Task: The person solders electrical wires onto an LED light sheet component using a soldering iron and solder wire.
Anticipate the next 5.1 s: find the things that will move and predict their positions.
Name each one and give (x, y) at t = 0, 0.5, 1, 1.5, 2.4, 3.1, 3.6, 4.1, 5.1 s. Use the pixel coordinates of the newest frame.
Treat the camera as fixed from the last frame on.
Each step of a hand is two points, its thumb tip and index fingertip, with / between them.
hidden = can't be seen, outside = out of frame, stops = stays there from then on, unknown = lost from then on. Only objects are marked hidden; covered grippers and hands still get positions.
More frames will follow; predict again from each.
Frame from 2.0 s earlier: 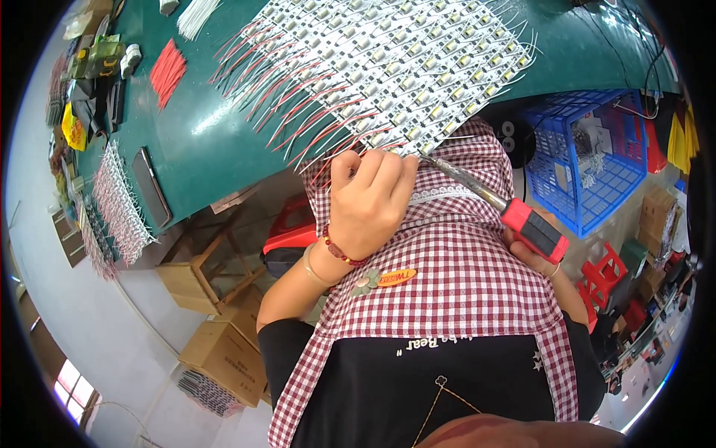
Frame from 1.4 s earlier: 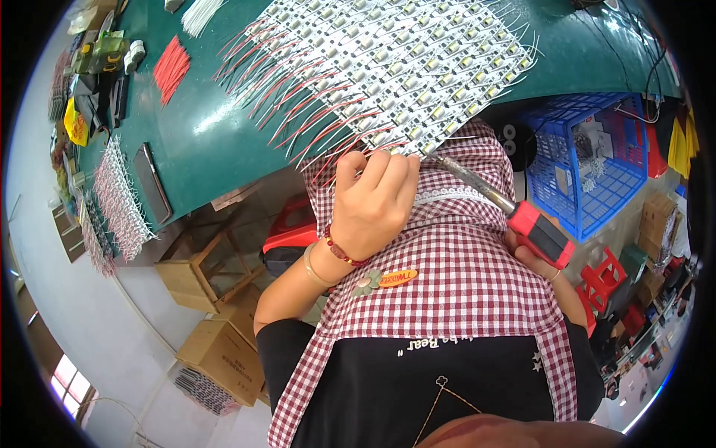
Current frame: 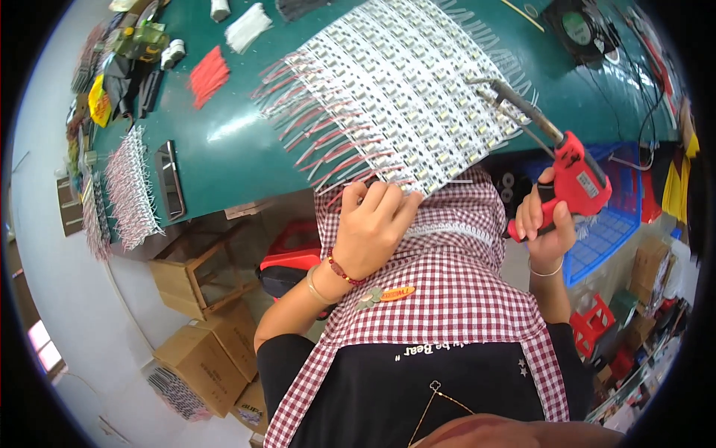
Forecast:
red soldering gun: (577, 177) (545, 57) (535, 61) (533, 65) (533, 68) (535, 64) stops
left hand: (399, 210)/(416, 196) (334, 196)/(340, 181) (356, 45)/(349, 41) (350, 40)/(345, 41) (316, 70)/(321, 60) (360, 57)/(352, 49) (323, 74)/(313, 81) (373, 64)/(361, 65) (337, 90)/(331, 95)
right hand: (566, 205)/(539, 174) (547, 70)/(521, 60) (539, 77)/(515, 71) (531, 80)/(509, 74) stops

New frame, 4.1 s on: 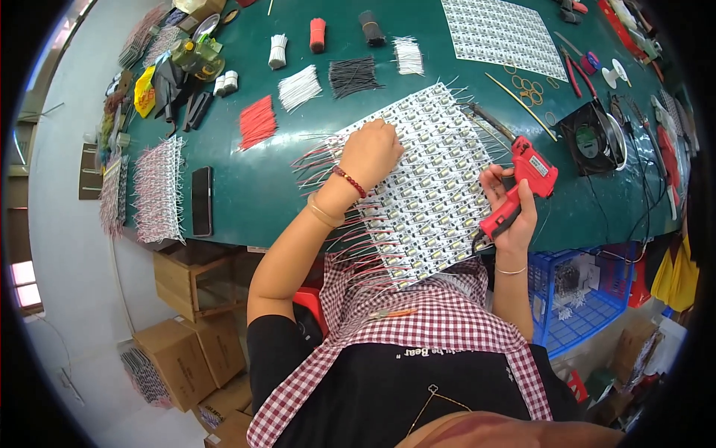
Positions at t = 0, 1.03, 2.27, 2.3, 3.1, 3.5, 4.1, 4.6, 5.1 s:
left hand: (398, 147)/(388, 145) (364, 166)/(358, 169) (412, 184)/(408, 179) (410, 183)/(406, 179) (366, 202)/(362, 207) (421, 202)/(416, 197) (378, 217)/(371, 219) (378, 236)/(373, 237) (424, 231)/(416, 229)

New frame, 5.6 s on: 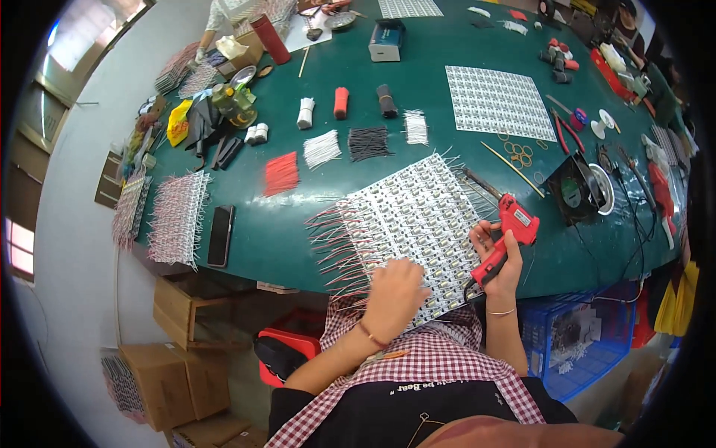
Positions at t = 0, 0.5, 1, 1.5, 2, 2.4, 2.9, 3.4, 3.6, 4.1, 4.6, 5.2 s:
left hand: (419, 288)/(413, 278) (431, 287)/(426, 286) (390, 289)/(385, 289) (409, 292)/(402, 292) (438, 303)/(436, 293) (439, 295)/(433, 287) (424, 289)/(421, 281) (423, 318)/(415, 277) (417, 313)/(413, 274) (431, 290)/(429, 283) (399, 291)/(396, 288) (429, 304)/(426, 294)

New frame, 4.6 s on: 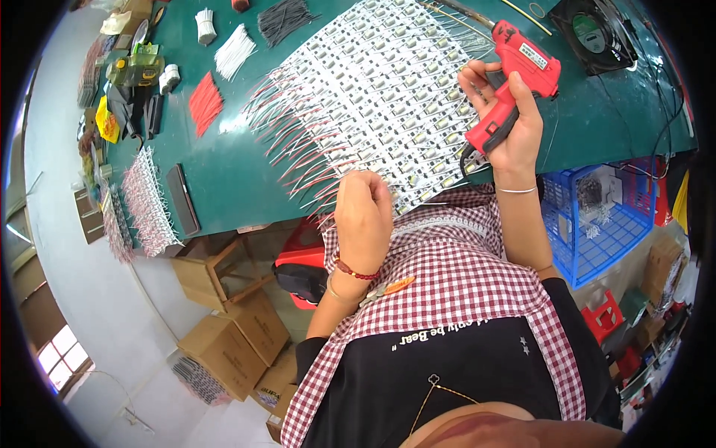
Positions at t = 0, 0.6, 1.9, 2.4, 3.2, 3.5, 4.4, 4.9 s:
red soldering gun: (525, 59) (524, 57) (524, 60) (523, 58) (525, 57) (528, 63) (564, 51) (560, 34)
LED sheet with red and white wires: (381, 87) (381, 87) (381, 87) (381, 87) (381, 87) (369, 103) (387, 95) (387, 95)
left hand: (383, 185)/(377, 184) (427, 194)/(419, 183) (416, 183)/(412, 181) (440, 205)/(439, 195) (405, 202)/(395, 208) (376, 215)/(368, 220) (302, 21)/(293, 19) (307, 28)/(300, 24)
right hand: (515, 74)/(491, 67) (514, 72)/(490, 63) (514, 73)/(489, 64) (513, 72)/(489, 64) (518, 73)/(492, 65) (521, 80)/(494, 71) (560, 72)/(531, 57) (556, 57)/(526, 42)

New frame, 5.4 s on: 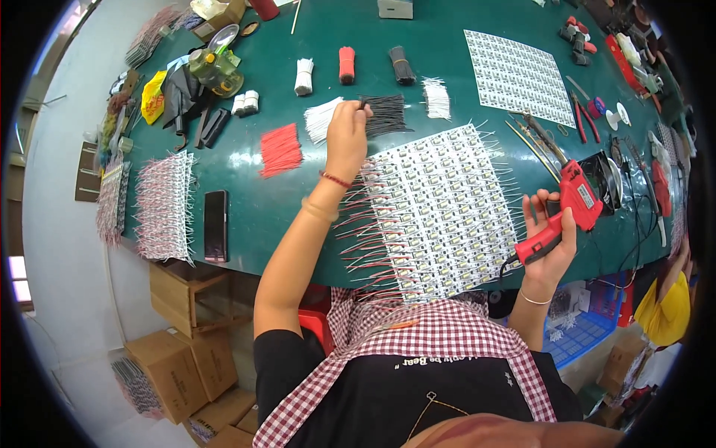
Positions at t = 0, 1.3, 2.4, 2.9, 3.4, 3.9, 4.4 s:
red soldering gun: (580, 196) (484, 174) (475, 196) (501, 181) (478, 187) (475, 196) (476, 195)
small bunch of black wires: (364, 105) (444, 218) (441, 223) (394, 178) (395, 153) stops
left hand: (363, 113)/(365, 112) (436, 223)/(434, 220) (434, 228)/(435, 221) (385, 182)/(389, 175) (378, 164)/(391, 155) stops
right hand: (571, 210)/(555, 198) (455, 209)/(457, 184) (445, 226)/(452, 215) (469, 209)/(473, 186) (458, 207)/(461, 211) (452, 217)/(458, 214) (451, 219)/(457, 217)

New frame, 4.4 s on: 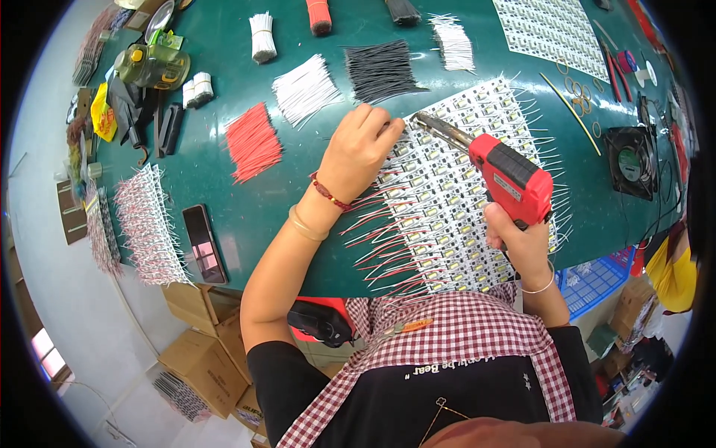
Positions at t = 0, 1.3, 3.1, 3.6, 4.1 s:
red soldering gun: (510, 177) (515, 176) (531, 169) (683, 288) (675, 254)
small bunch of black wires: (403, 121) (401, 119) (389, 115) (370, 121) (385, 120)
left hand: (380, 136)/(398, 123) (381, 134)/(398, 123) (373, 122)/(387, 115) (357, 118)/(363, 113) (372, 124)/(379, 118)
right hand: (482, 209)/(486, 202) (491, 205)/(488, 193) (506, 200)/(503, 191) (675, 273)/(675, 254) (661, 242)/(659, 221)

